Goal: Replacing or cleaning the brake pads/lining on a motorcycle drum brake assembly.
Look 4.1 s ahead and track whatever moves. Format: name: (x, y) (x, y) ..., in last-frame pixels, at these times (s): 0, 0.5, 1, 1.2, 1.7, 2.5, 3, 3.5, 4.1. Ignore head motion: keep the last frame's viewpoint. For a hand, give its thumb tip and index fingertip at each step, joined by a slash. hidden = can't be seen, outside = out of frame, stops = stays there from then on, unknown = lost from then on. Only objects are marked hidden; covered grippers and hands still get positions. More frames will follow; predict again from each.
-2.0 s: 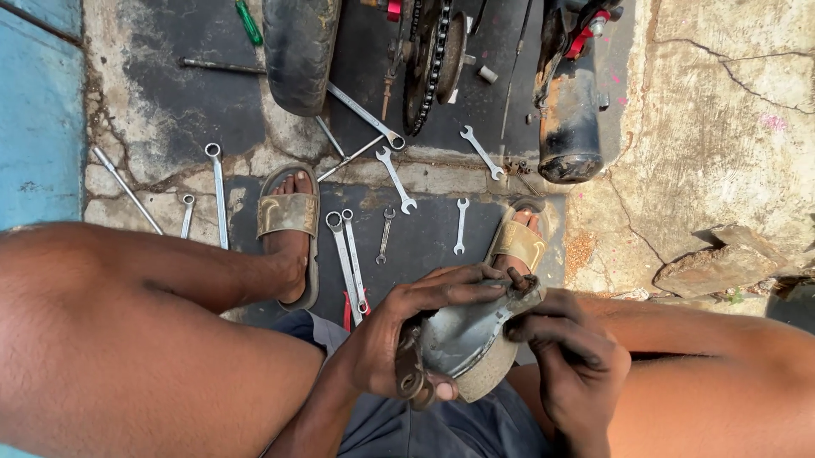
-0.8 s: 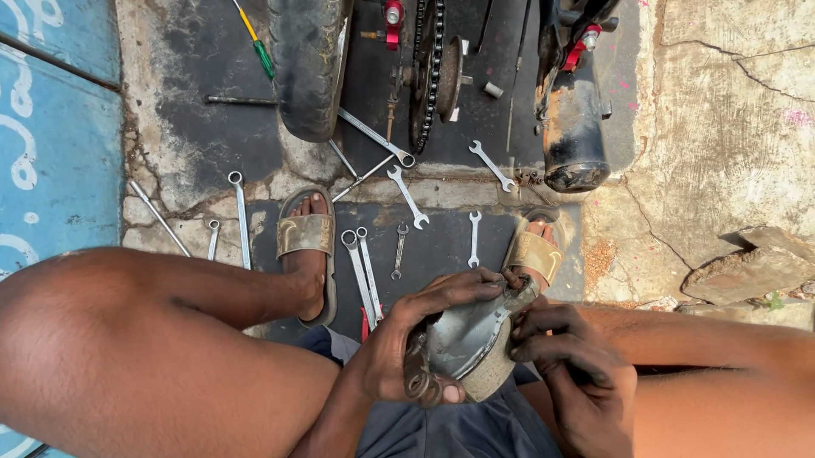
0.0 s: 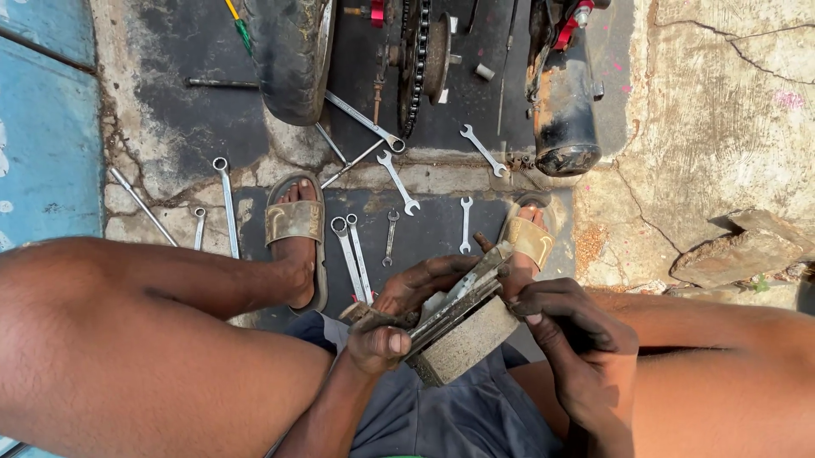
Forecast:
metal drum brake plate with brake shoes: (456, 323) (470, 320) (462, 344) (475, 341) (469, 317) (452, 301) (445, 305) (450, 312) (443, 310)
small dark piece of sandpaper: (514, 307) (560, 293) (555, 309) (562, 297) hidden hidden hidden hidden hidden
left hand: (403, 341)/(471, 267) (419, 354)/(482, 256) (438, 398)/(482, 279) (463, 407)/(494, 281) (480, 395)/(494, 264) (480, 349)/(473, 252) (467, 329)/(470, 254) (467, 327)/(472, 255) (458, 323)/(466, 251)
right hand: (527, 316)/(520, 307) (584, 291)/(584, 282) (590, 325)/(585, 323) (599, 309)/(593, 313) (513, 363)/(503, 354) (508, 332)/(489, 325) (495, 324)/(476, 321) (514, 320)/(494, 309) (482, 345)/(462, 347)

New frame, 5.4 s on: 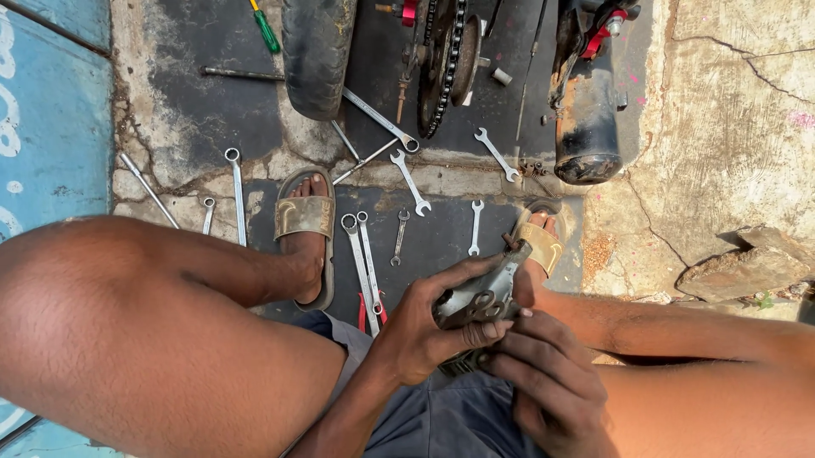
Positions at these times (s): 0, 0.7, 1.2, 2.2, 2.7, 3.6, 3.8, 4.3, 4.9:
metal drum brake plate with brake shoes: (479, 308) (481, 300) (480, 306) (479, 314) (477, 307) (474, 302) (486, 312) (503, 331) (496, 311)
left hand: (508, 331)/(505, 260) (499, 312)/(503, 258) (497, 306)/(504, 260) (488, 293)/(500, 265) (485, 285)/(484, 250) (479, 297)/(483, 247) (477, 324)/(490, 258) (470, 375)/(510, 282) (483, 368)/(500, 277)
right hand: (512, 357)/(495, 355) (526, 353)/(513, 350) (512, 348)/(505, 351) (510, 357)/(497, 361) (495, 365)/(481, 364) (502, 357)/(486, 351) (535, 322)/(529, 314) (550, 344)/(534, 344) (543, 320)/(527, 302)

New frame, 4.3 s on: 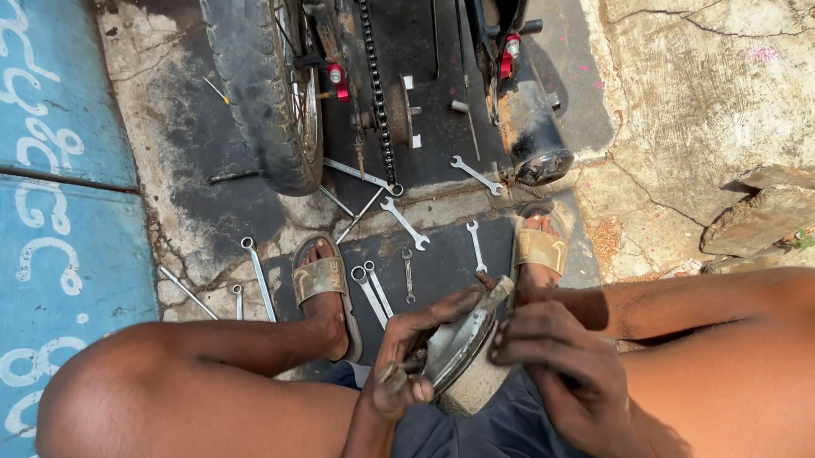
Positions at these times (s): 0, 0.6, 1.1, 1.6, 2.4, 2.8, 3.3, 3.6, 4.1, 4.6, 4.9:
metal drum brake plate with brake shoes: (466, 354) (462, 335) (457, 332) (467, 351) (466, 344) (466, 343) (468, 346) (473, 328) (461, 317) (467, 318) (484, 326)
small dark piece of sandpaper: hidden hidden hidden hidden hidden hidden hidden hidden hidden (499, 318) (664, 276)
left hand: (429, 403)/(474, 304) (447, 393)/(469, 300) (451, 380)/(464, 295) (430, 392)/(476, 307) (445, 379)/(474, 300) (449, 384)/(478, 299) (444, 381)/(478, 302) (446, 363)/(477, 288) (459, 336)/(477, 271) (471, 330)/(482, 273) (466, 369)/(490, 282)
right hand: (524, 356)/(501, 360) (519, 332)/(495, 319) (519, 321)/(496, 309) (528, 335)/(504, 325) (525, 346)/(512, 356) (520, 353)/(507, 358) (521, 345)/(510, 349) (527, 325)/(515, 326) (501, 355)/(477, 357) (525, 324)/(500, 315) (668, 301)/(664, 291)

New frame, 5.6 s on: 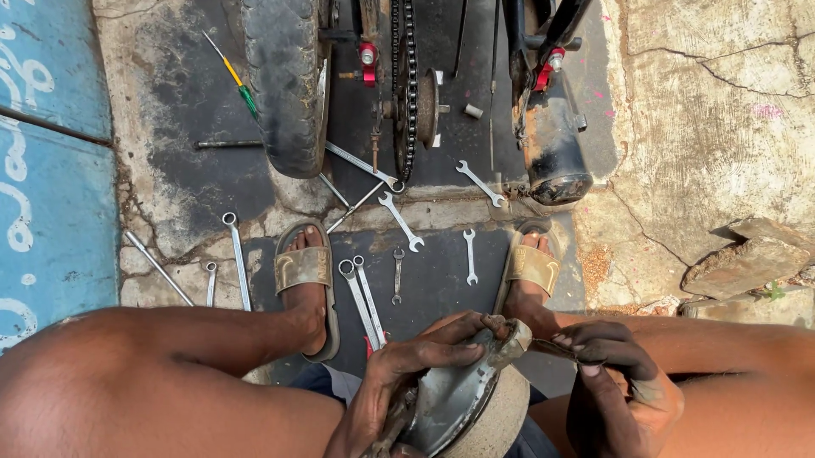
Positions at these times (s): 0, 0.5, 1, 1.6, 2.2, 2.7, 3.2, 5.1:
metal drum brake plate with brake shoes: (467, 405) (453, 383) (453, 353) (447, 349) (448, 335) (443, 345) (406, 324) hidden
small dark piece of sandpaper: (551, 349) (494, 368) (486, 362) (486, 320) (472, 364) (482, 337) (509, 333) hidden
left hand: (383, 429)/(474, 352) (418, 439)/(469, 333) (422, 386)/(455, 302) (418, 382)/(447, 292) (422, 366)/(453, 289) (439, 369)/(455, 292) (325, 324)/(384, 281) unknown
right hand: (588, 362)/(584, 357) (505, 403)/(502, 397) (484, 386)/(485, 350) (489, 354)/(490, 323) (454, 416)/(453, 394) (488, 360)/(496, 330) (533, 311)/(514, 309) unknown

